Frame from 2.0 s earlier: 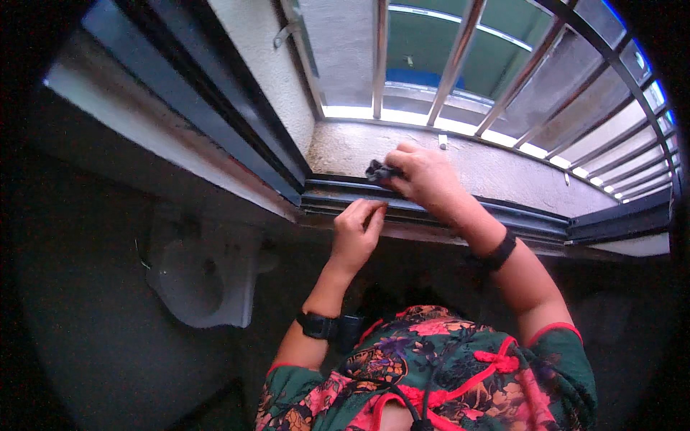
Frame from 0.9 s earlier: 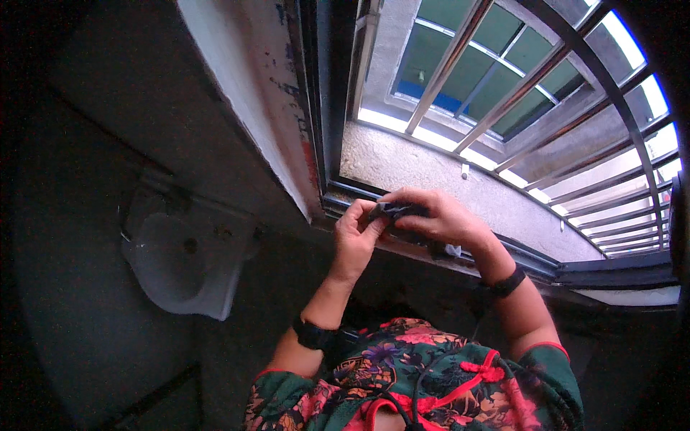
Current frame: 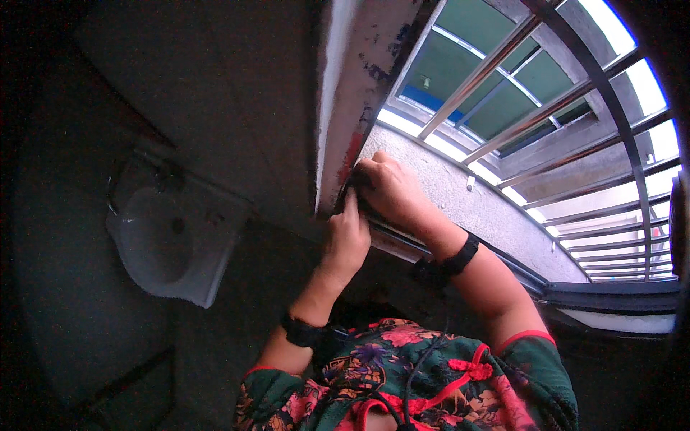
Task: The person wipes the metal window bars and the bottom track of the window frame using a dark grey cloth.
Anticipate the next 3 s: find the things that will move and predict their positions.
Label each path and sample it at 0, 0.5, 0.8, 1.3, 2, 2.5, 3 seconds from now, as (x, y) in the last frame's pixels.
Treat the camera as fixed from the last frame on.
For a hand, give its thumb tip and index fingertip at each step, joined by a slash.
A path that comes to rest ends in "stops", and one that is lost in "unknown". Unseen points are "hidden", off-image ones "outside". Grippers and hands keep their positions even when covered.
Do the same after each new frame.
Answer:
right hand: (366, 183)/(362, 172) (364, 186)/(361, 175) (361, 188)/(352, 178) (361, 181)/(355, 175) (363, 185)/(359, 177) (364, 182)/(353, 175) (376, 188)/(369, 185)

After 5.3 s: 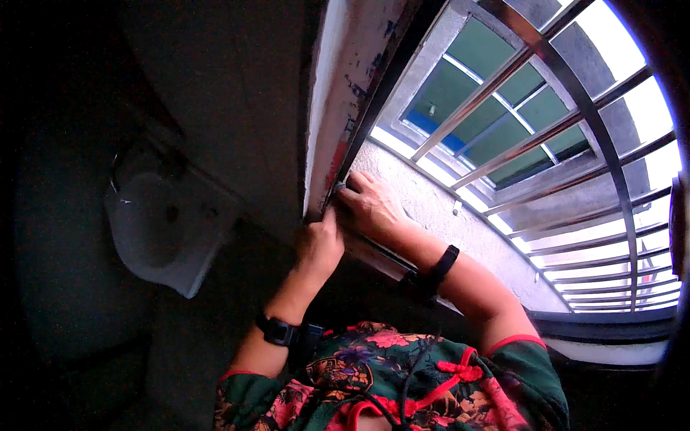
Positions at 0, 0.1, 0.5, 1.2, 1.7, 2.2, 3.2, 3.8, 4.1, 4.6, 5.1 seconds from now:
dark grey cloth: (343, 194) (344, 195) (354, 204) (369, 220) hidden hidden (467, 237) (413, 210) (432, 185) (422, 195) (385, 218)
left hand: (331, 229)/(330, 209) (331, 228)/(330, 206) (336, 216)/(336, 196) (337, 228)/(343, 211) (357, 238)/(364, 227) (377, 238)/(367, 238) (435, 212)/(432, 205) (390, 181)/(389, 179) (392, 168)/(394, 135) (421, 185)/(406, 159) (374, 235)/(359, 209)
right hand: (347, 205)/(344, 193) (346, 203)/(343, 191) (348, 196)/(348, 185) (375, 213)/(368, 203) (399, 231)/(398, 225) (404, 236)/(403, 229) (480, 199)/(466, 199) (411, 187)/(412, 180) (436, 164)/(440, 157) (465, 193)/(446, 159) (431, 205)/(426, 200)

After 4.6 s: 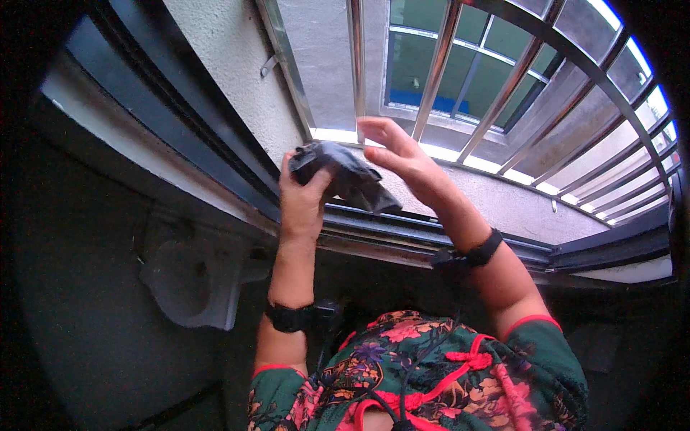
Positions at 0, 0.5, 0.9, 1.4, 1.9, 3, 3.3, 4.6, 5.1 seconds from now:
dark grey cloth: (340, 175) (323, 208) (311, 232) (311, 239) (313, 239) (311, 225) (320, 224) (314, 214) (320, 213)
left hand: (330, 167)/(311, 151) (310, 227)/(292, 210) (301, 258)/(298, 227) (303, 257)/(302, 249) (312, 247)/(292, 212) (317, 231)/(292, 205) (327, 233)/(309, 208) (320, 223)/(294, 201) (319, 218)/(292, 197)
right hand: (363, 155)/(356, 130) (369, 178)/(364, 175) (346, 188)/(342, 180) (320, 195)/(311, 190) (305, 189)/(304, 184) (318, 210)/(304, 200) (321, 203)/(303, 198) stops

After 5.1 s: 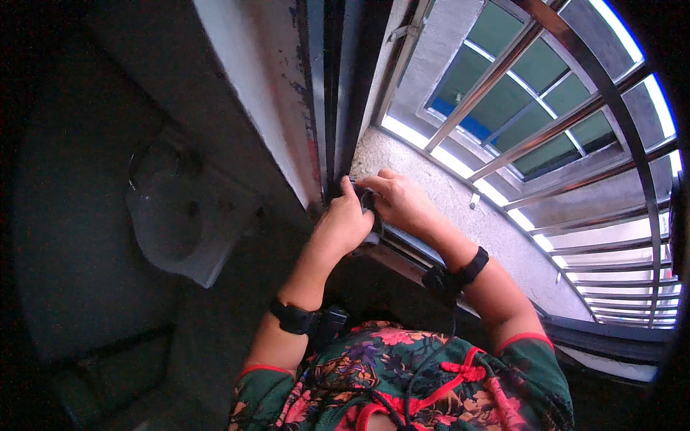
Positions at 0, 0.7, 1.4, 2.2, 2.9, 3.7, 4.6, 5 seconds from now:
dark grey cloth: (369, 207) (355, 213) (360, 214) (352, 214) (355, 216) (354, 216) (362, 217) (356, 214)
left hand: (365, 212)/(341, 176) (357, 217)/(348, 184) (359, 221)/(344, 188) (356, 218)/(346, 189) (361, 225)/(351, 194) (359, 223)/(348, 190) (359, 226)/(353, 196) (358, 223)/(351, 188)
right hand: (377, 199)/(362, 187) (359, 183)/(361, 174) (373, 197)/(356, 181) (363, 197)/(357, 184) (367, 204)/(363, 193) (363, 196)/(364, 187) (366, 198)/(367, 189) (366, 202)/(355, 190)

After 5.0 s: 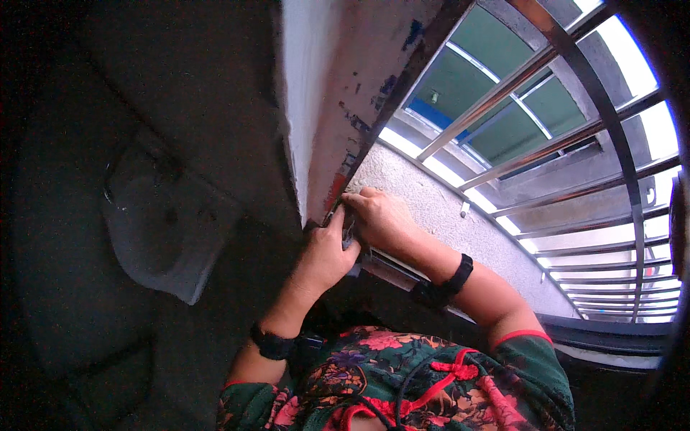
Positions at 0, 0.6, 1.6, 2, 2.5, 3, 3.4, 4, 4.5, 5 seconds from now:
dark grey cloth: (350, 228) (367, 231) (361, 227) (352, 224) (353, 211) (344, 211) (363, 222) (369, 228) (407, 250) (414, 257)
left hand: (354, 238)/(345, 202) (365, 243)/(351, 209) (360, 242)/(345, 201) (357, 238)/(338, 195) (353, 219)/(330, 194) (350, 213)/(333, 201) (366, 230)/(351, 209) (367, 235)/(355, 216) (406, 261)/(390, 243) (413, 264)/(401, 241)
right hand: (360, 216)/(349, 203) (374, 213)/(361, 203) (370, 233)/(353, 208) (359, 221)/(347, 214) (360, 211)/(358, 204) (357, 209)/(356, 205) (375, 221)/(375, 217) (382, 225)/(383, 222) (418, 248)/(418, 243) (428, 246)/(429, 244)

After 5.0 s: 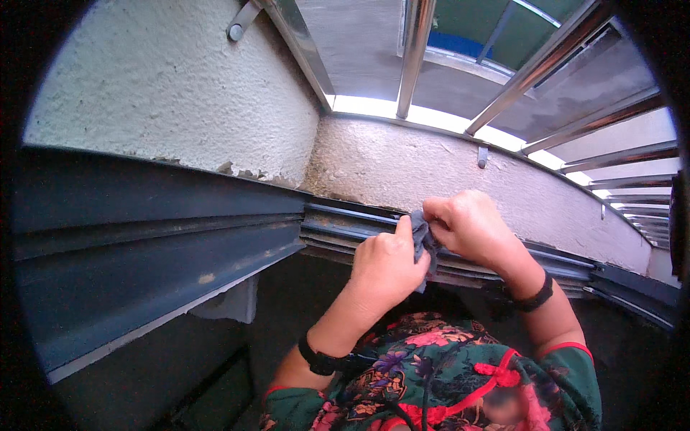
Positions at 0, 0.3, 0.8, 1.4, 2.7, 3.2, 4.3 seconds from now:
dark grey cloth: (424, 241) (429, 244) (412, 253) (412, 261) (504, 276) (493, 267) (563, 278)
left hand: (423, 251)/(405, 224) (422, 261)/(410, 225) (409, 257)/(399, 231) (408, 265)/(391, 261) (503, 290)/(497, 274) (487, 272)/(492, 243) (554, 290)/(553, 255)
right hand: (437, 225)/(438, 221) (445, 230)/(446, 224) (431, 237)/(415, 224) (435, 240)/(430, 231) (510, 268)/(507, 249) (505, 269)/(506, 247) (571, 268)/(571, 259)

